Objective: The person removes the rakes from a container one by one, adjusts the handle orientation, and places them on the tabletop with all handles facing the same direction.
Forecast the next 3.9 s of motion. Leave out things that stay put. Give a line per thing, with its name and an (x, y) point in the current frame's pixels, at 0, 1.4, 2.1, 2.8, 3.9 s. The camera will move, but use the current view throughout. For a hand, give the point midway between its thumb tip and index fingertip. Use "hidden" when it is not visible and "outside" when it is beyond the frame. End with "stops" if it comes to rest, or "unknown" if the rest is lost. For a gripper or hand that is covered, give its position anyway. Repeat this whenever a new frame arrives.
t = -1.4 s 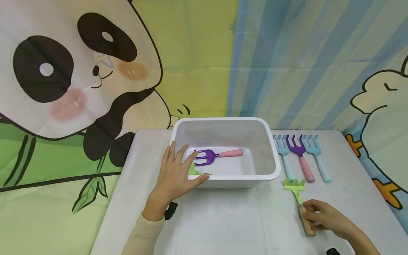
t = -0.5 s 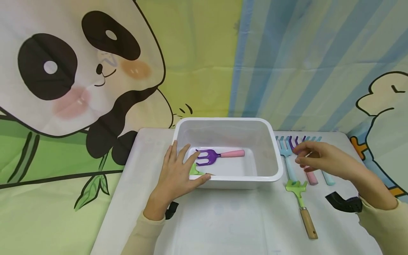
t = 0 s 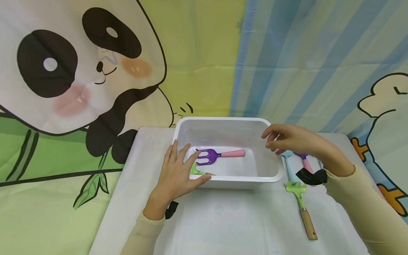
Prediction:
green rake with wooden handle: (203, 173) (203, 173) (203, 173) (206, 169) (231, 140)
right hand: (264, 143) (214, 172) (213, 181) (215, 175) (239, 148)

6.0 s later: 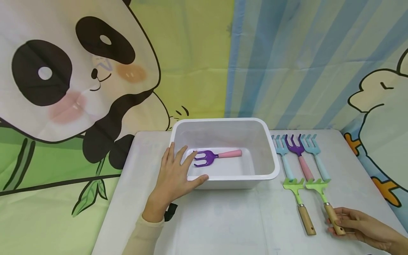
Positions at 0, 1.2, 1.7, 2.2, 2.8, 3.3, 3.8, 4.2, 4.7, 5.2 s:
purple rake with pink handle: (217, 156) (217, 156) (217, 156) (217, 156) (217, 156) (217, 156) (215, 155) (214, 158) (218, 156) (227, 148)
right hand: (334, 219) (328, 207) (306, 155) (258, 133) (219, 145) (218, 154) (222, 159) (221, 163) (225, 161) (232, 153)

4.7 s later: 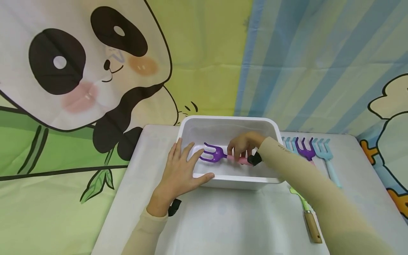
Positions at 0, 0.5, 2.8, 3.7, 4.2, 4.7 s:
purple rake with pink handle: (227, 157) (235, 148) (356, 198) (367, 225) (363, 225) (360, 226)
right hand: (232, 161) (240, 153) (355, 205) (365, 233) (364, 235) unknown

